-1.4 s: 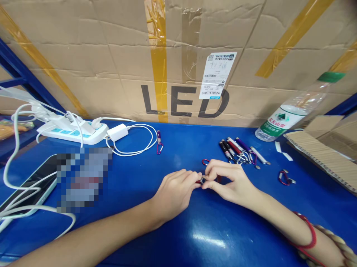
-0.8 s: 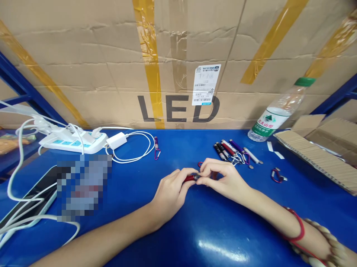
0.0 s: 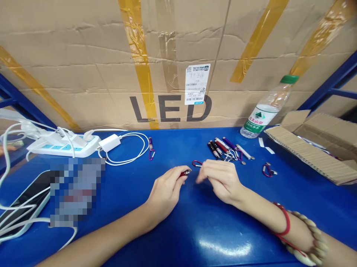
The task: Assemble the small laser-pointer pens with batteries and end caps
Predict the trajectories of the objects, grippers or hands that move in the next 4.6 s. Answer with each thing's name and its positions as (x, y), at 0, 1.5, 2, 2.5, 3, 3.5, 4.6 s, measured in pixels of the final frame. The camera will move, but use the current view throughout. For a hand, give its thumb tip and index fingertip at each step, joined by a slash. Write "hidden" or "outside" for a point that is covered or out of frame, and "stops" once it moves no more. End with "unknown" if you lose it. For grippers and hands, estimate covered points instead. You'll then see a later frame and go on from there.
left hand: (183, 175)/(190, 171) (183, 175)/(192, 174) (183, 175)/(191, 173) (183, 175)/(192, 174) (183, 177)/(191, 175) (184, 178)/(192, 175) (186, 180)/(190, 179)
right hand: (207, 171)/(198, 184) (198, 166)/(192, 161) (194, 168)/(191, 161) (204, 163)/(192, 168) (197, 166)/(188, 164) (194, 167)/(185, 165) (190, 176)/(187, 176)

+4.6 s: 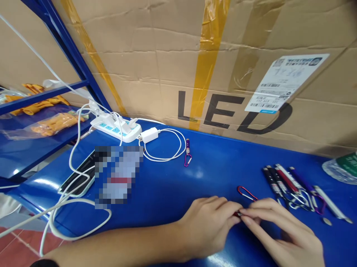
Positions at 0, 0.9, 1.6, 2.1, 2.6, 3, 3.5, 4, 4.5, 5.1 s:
red laser-pointer barrel: (237, 214) (239, 213) (237, 211) (234, 208) (233, 209) (235, 210) (233, 208) stops
left hand: (235, 217)/(238, 215) (236, 217)/(240, 215) (233, 214)/(237, 212) (232, 211)/(234, 212) (235, 212)/(237, 211) (239, 210)/(236, 211) (236, 211)/(236, 211) (232, 209)/(238, 206) (231, 207)/(238, 211) (229, 207)/(236, 210)
right hand: (243, 215)/(241, 215) (244, 215)/(246, 217) (243, 215)/(240, 219) (250, 213)/(238, 210) (255, 213)/(241, 209) (257, 215)/(241, 210) (250, 212)/(240, 206) (253, 209)/(249, 202) (250, 211)/(246, 216) (249, 210)/(244, 207)

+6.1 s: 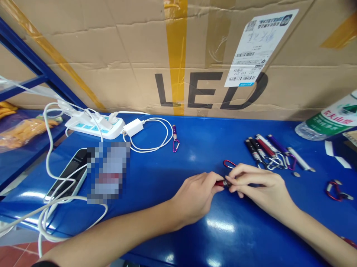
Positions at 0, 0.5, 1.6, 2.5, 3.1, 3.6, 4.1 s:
left hand: (218, 185)/(222, 187) (221, 184)/(222, 188) (225, 186)/(226, 182) (216, 179)/(222, 182) (217, 179)/(223, 183) (219, 180)/(224, 184) (224, 186)/(225, 192)
right hand: (230, 184)/(227, 190) (228, 184)/(228, 194) (223, 183)/(238, 194) (223, 184)/(227, 187) (228, 182)/(223, 186) (231, 179)/(226, 186) (229, 183)/(228, 195)

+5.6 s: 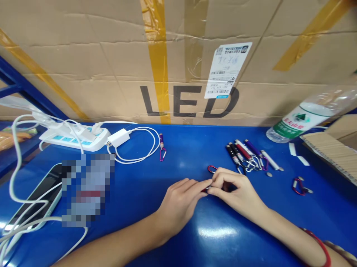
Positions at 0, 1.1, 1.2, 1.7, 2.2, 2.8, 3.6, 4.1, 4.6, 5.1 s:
red laser-pointer barrel: (205, 191) (202, 187) (204, 188) (203, 187) (206, 189) (207, 193) (206, 190) (197, 182) (194, 183) (194, 184)
silver button battery: hidden (208, 186) (208, 188) (210, 187) (212, 189) (210, 193) (208, 190) (205, 180) (217, 164) (222, 163)
left hand: (207, 190)/(211, 181) (202, 186)/(210, 186) (204, 187)/(211, 187) (204, 189)/(211, 185) (206, 190)/(212, 191) (204, 195)/(212, 195) (204, 191)/(206, 192) (198, 183)/(204, 182) (199, 183)/(203, 181) (202, 184)/(201, 179)
right hand: (206, 187)/(218, 195) (212, 190)/(209, 191) (213, 190)/(210, 194) (214, 186)/(211, 191) (214, 188)/(213, 198) (209, 191)/(212, 201) (204, 193)/(219, 201) (208, 180)/(207, 179) (223, 165)/(219, 165) (242, 164)/(221, 156)

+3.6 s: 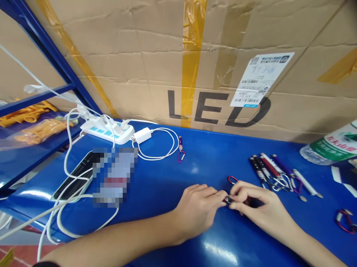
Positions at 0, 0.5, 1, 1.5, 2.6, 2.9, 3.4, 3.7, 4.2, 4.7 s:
red laser-pointer barrel: (225, 200) (216, 189) (213, 190) (213, 191) (213, 191) (215, 193) (214, 192) (214, 190) (220, 193) (220, 193)
silver button battery: (229, 200) (226, 188) (239, 174) (245, 174) (241, 178) (240, 179) hidden hidden hidden hidden
left hand: (224, 199)/(225, 201) (217, 190)/(224, 190) (219, 190)/(223, 189) (222, 192)/(221, 187) (217, 190)/(221, 189) (220, 194)/(223, 191) (219, 192)/(222, 188) (218, 191)/(221, 185) (223, 195)/(229, 193) (226, 196)/(229, 191)
right hand: (226, 201)/(241, 213) (229, 189)/(228, 188) (246, 177)/(241, 176) (269, 179)/(245, 167) (248, 178)/(236, 173) (243, 181)/(236, 177) (239, 189)/(234, 183) (244, 187)/(238, 182) (251, 185)/(234, 179) (244, 189)/(228, 182)

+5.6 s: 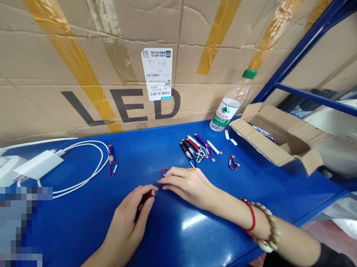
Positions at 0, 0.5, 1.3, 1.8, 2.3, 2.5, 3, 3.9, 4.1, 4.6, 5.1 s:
silver button battery: hidden hidden hidden (169, 181) (167, 181) (167, 182) (165, 183) (154, 193) (153, 196) stops
left hand: (152, 196)/(156, 188) (151, 195)/(155, 189) (152, 195)/(155, 189) (152, 195)/(156, 189) (152, 196)/(157, 188) (152, 196)/(157, 189) (152, 196)/(157, 191) (150, 195)/(159, 194) (150, 196)/(158, 195) (149, 197)/(158, 195) (150, 199)/(158, 201)
right hand: (164, 185)/(159, 183) (166, 184)/(162, 183) (169, 182)/(163, 180) (168, 185)/(166, 181) (164, 185)/(160, 180) (165, 181)/(157, 177) (161, 189)/(159, 182) (163, 188)/(147, 190) (161, 191)/(145, 193) (159, 194)/(153, 199) (158, 198)/(156, 204)

